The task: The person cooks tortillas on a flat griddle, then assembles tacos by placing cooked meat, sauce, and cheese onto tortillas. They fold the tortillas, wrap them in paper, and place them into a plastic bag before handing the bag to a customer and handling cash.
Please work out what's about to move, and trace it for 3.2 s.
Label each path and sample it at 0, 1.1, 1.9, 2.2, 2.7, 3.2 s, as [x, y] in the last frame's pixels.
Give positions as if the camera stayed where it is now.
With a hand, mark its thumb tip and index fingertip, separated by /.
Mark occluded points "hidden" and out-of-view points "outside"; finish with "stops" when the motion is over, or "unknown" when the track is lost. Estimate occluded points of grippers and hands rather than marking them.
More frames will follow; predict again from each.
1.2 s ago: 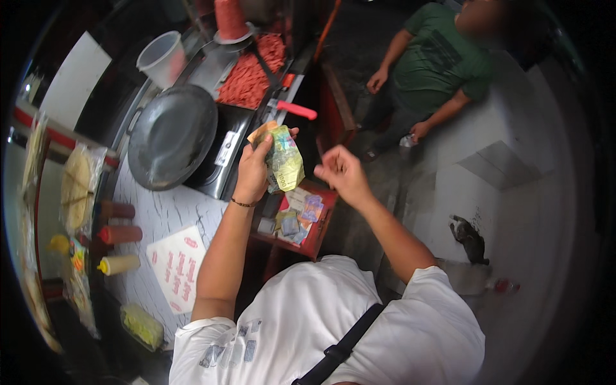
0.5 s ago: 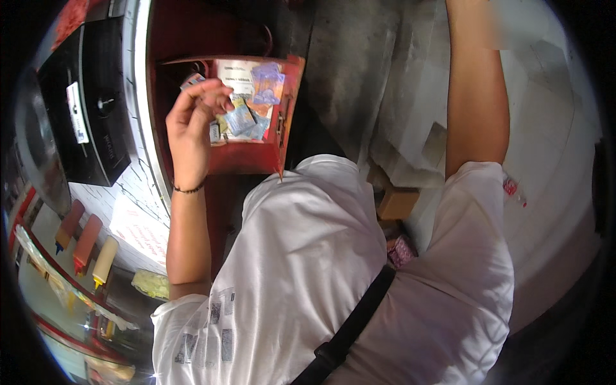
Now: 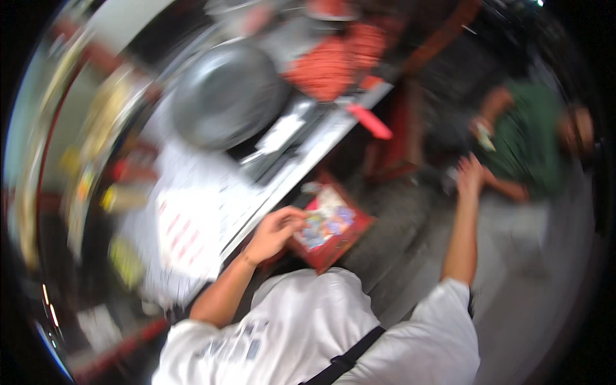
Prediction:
red cash drawer: [327, 223] [315, 219] [307, 197] hidden hidden hidden
left hand: [299, 225]/[306, 220] [165, 225]/[161, 223] unknown
right hand: [473, 160]/[468, 154] [356, 214]/[341, 217] [320, 175]/[313, 180] [333, 204]/[337, 198] [332, 236]/[340, 227] [333, 252]/[321, 212]

